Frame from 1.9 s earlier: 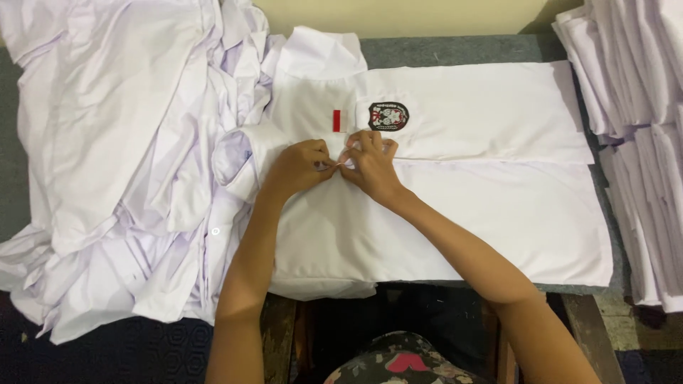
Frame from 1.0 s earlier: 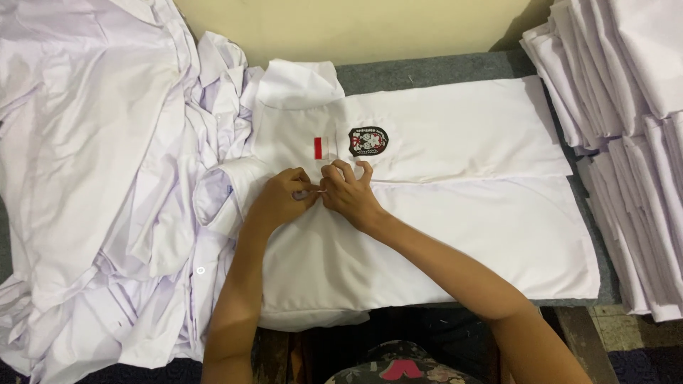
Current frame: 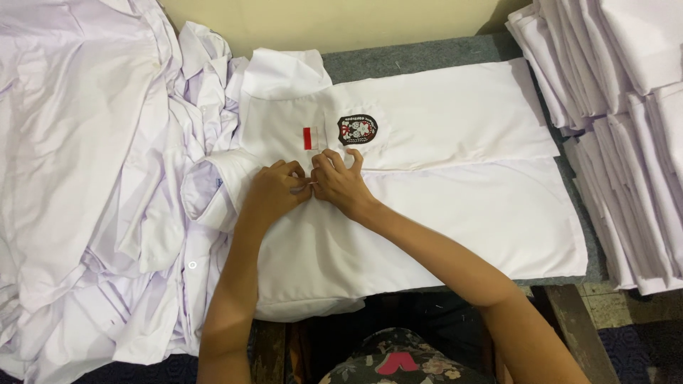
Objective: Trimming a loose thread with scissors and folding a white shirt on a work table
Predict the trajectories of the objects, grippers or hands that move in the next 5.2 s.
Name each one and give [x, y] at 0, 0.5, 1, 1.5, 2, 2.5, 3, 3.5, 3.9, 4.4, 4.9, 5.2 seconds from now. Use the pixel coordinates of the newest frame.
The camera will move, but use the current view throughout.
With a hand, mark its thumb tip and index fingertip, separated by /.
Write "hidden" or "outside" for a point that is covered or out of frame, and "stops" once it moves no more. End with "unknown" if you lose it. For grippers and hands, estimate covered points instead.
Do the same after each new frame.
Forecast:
left hand: [314, 189]/[305, 188] [298, 220]/[305, 192] [292, 209]/[296, 183] [284, 182]/[290, 160] [287, 166]/[265, 146] [358, 175]/[354, 171] [359, 175]/[356, 171] [362, 173]/[358, 173] [360, 164]/[357, 165] [359, 162]/[358, 163] [362, 169]/[358, 167] [360, 163]/[359, 165]
right hand: [320, 179]/[321, 179] [422, 208]/[409, 194] [499, 181]/[497, 160] [552, 151]/[558, 152] [523, 151]/[538, 131] [369, 178]/[368, 167] [369, 175]/[372, 172] [370, 174]/[374, 172] [369, 178]/[374, 174] [365, 177]/[374, 171] stops

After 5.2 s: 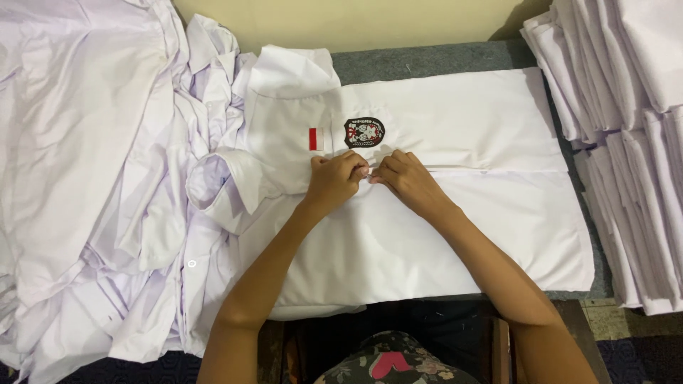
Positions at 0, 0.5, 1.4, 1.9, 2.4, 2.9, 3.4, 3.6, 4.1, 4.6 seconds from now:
left hand: [367, 169]/[367, 170] [365, 167]/[365, 170] [368, 179]/[364, 171] [365, 178]/[361, 176] [362, 180]/[355, 181] [361, 183]/[354, 183] [364, 180]/[363, 177] [363, 179]/[362, 177] [363, 186]/[354, 183] [368, 187]/[365, 179]
right hand: [370, 181]/[378, 177] [370, 177]/[378, 175] [370, 180]/[376, 172] [371, 178]/[376, 173] [371, 175]/[375, 172] [375, 176]/[375, 177] [374, 174]/[377, 175] [375, 172]/[377, 175] [393, 178]/[397, 171] [469, 177]/[463, 169]

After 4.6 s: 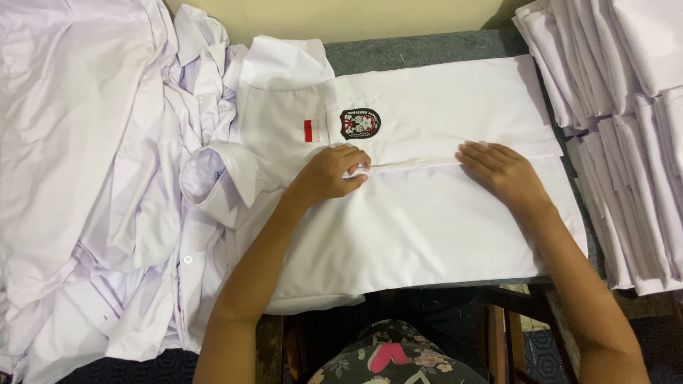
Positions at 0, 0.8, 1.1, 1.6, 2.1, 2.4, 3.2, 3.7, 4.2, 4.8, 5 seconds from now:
left hand: [364, 178]/[361, 170] [366, 166]/[362, 161] [366, 174]/[359, 170] [363, 160]/[359, 135] [385, 177]/[386, 147] [420, 173]/[416, 159] [417, 155]/[414, 157] stops
right hand: [464, 166]/[458, 158] [546, 146]/[551, 160] [520, 157]/[517, 147] [527, 151]/[537, 150] [500, 167]/[496, 158] [430, 167]/[434, 166] [423, 170]/[428, 163] [423, 169]/[427, 164] [420, 169]/[420, 161] [435, 154]/[438, 154] [488, 137]/[490, 142]

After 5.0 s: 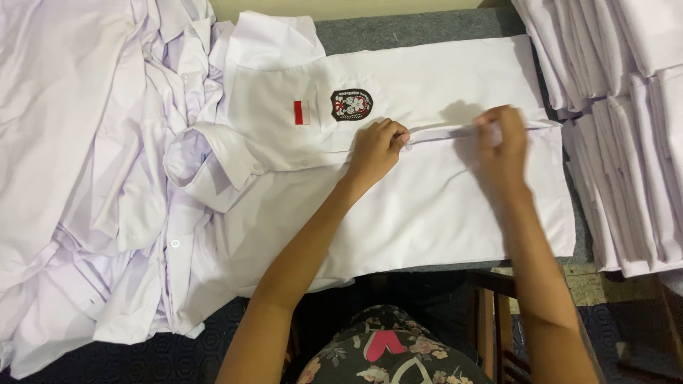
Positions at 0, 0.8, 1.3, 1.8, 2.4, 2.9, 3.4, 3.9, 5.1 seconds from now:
left hand: [408, 135]/[406, 136] [409, 141]/[407, 143] [407, 137]/[405, 140] [411, 144]/[408, 140] [413, 152]/[409, 145] [409, 155]/[407, 144] [407, 154]/[403, 151] [405, 153]/[402, 152] [401, 144]/[403, 143]
right hand: [481, 117]/[482, 123] [457, 157]/[453, 150] [413, 152]/[416, 148] [414, 149]/[416, 147] [414, 148]/[418, 145] [416, 149]/[419, 145] [418, 146]/[420, 146] [418, 149]/[419, 146] [415, 160]/[419, 156]

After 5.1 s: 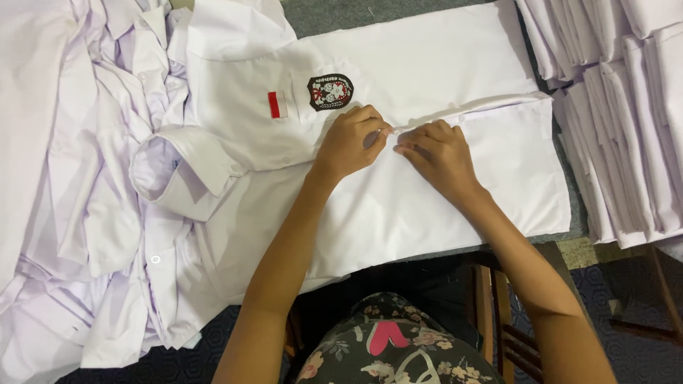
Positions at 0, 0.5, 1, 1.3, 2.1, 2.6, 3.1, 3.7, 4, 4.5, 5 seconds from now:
left hand: [385, 134]/[387, 132] [386, 138]/[377, 145] [386, 135]/[385, 132] [340, 197]/[352, 181] [370, 176]/[370, 152] [378, 181]/[387, 155] [403, 255]/[405, 195] [422, 185]/[435, 167] [461, 121]/[457, 110] [458, 115]/[458, 119] [462, 108]/[463, 111]
right hand: [401, 150]/[404, 145] [430, 173]/[437, 193] [423, 213]/[404, 207] [472, 200]/[466, 181] [475, 236]/[459, 245] [460, 228]/[465, 254] [467, 217]/[465, 200] [495, 172]/[491, 154] [468, 130]/[470, 127] [464, 127]/[469, 123] [466, 126]/[473, 122]

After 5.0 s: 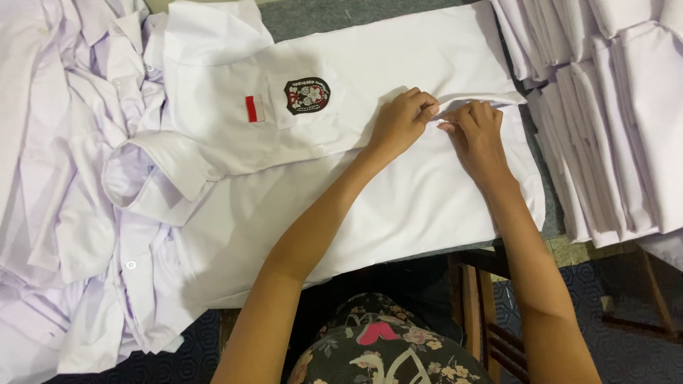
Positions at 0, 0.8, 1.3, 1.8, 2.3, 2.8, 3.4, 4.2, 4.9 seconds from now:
left hand: [435, 107]/[437, 109] [434, 124]/[438, 114] [435, 119]/[439, 111] [428, 128]/[426, 126] [430, 130]/[432, 120] [433, 127]/[432, 122] [429, 271]/[432, 225] [223, 224]/[220, 197] [207, 235]/[200, 217]
right hand: [439, 125]/[446, 121] [441, 118]/[448, 120] [440, 118]/[447, 107] [441, 117]/[448, 119] [441, 117]/[445, 118] [443, 115]/[445, 118] [431, 188]/[428, 182] [401, 276]/[394, 259] [470, 220]/[469, 224]

